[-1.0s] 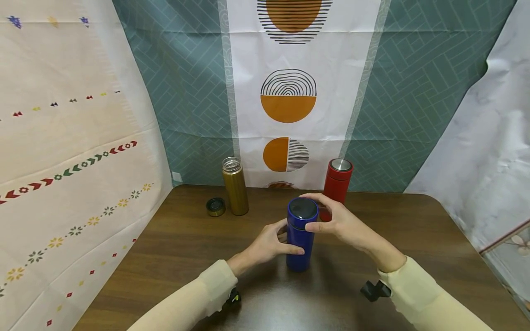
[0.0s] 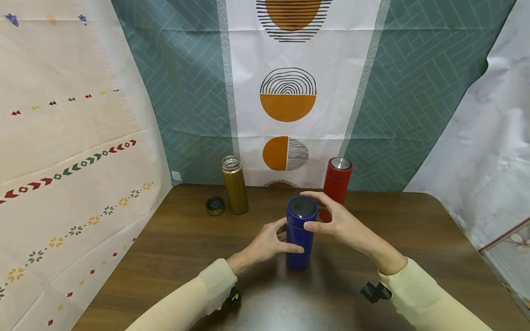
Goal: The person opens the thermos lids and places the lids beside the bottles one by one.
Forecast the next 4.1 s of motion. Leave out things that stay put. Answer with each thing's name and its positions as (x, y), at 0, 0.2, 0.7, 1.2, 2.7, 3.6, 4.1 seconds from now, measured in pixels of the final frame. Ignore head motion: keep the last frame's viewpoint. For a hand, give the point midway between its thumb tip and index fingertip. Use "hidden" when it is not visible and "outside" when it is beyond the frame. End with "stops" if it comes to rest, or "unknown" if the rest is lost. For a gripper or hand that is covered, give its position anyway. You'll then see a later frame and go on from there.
blue thermos bottle: (299, 243) (300, 243) (299, 243) (299, 242) (330, 214) (384, 201) (385, 194)
blue thermos lid: (302, 209) (303, 208) (303, 207) (307, 201) (364, 198) (410, 201) (412, 203)
left hand: (299, 232) (300, 232) (301, 233) (300, 231) (327, 205) (382, 194) (383, 187)
right hand: (300, 209) (298, 209) (297, 210) (301, 201) (362, 198) (407, 201) (410, 206)

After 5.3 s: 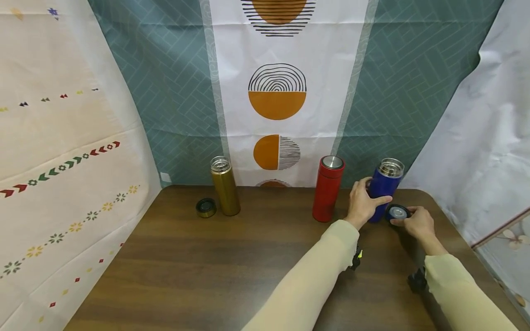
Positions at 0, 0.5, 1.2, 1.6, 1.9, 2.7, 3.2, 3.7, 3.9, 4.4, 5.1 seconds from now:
red thermos bottle: (326, 195) (326, 195) (326, 195) (326, 195) (326, 195) (326, 195) (326, 195) (327, 195) (327, 195) (326, 195) (307, 206)
red thermos lid with silver top: (332, 165) (332, 165) (332, 165) (332, 165) (332, 165) (332, 165) (332, 165) (332, 165) (332, 165) (331, 166) (312, 171)
left hand: (380, 187) (375, 187) (347, 206) (321, 207) (307, 199) (301, 186) (305, 182) (309, 176) (310, 175) (307, 172) (293, 172)
right hand: (401, 216) (406, 198) (382, 198) (359, 205) (350, 204) (338, 189) (334, 185) (327, 187) (326, 187) (324, 188) (306, 196)

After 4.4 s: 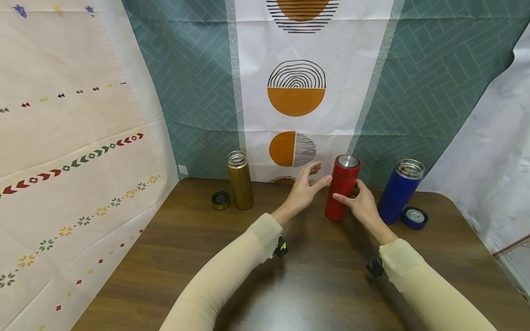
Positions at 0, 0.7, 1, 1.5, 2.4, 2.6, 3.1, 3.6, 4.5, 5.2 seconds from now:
red thermos bottle: (341, 193) (322, 203) (311, 211) (307, 228) (307, 237) stops
red thermos lid with silver top: (347, 165) (328, 169) (317, 177) (312, 195) (310, 205) stops
left hand: (323, 170) (309, 168) (302, 172) (299, 186) (310, 206) (312, 207) (312, 208) (310, 206) stops
right hand: (339, 187) (320, 194) (310, 202) (305, 219) (305, 230) stops

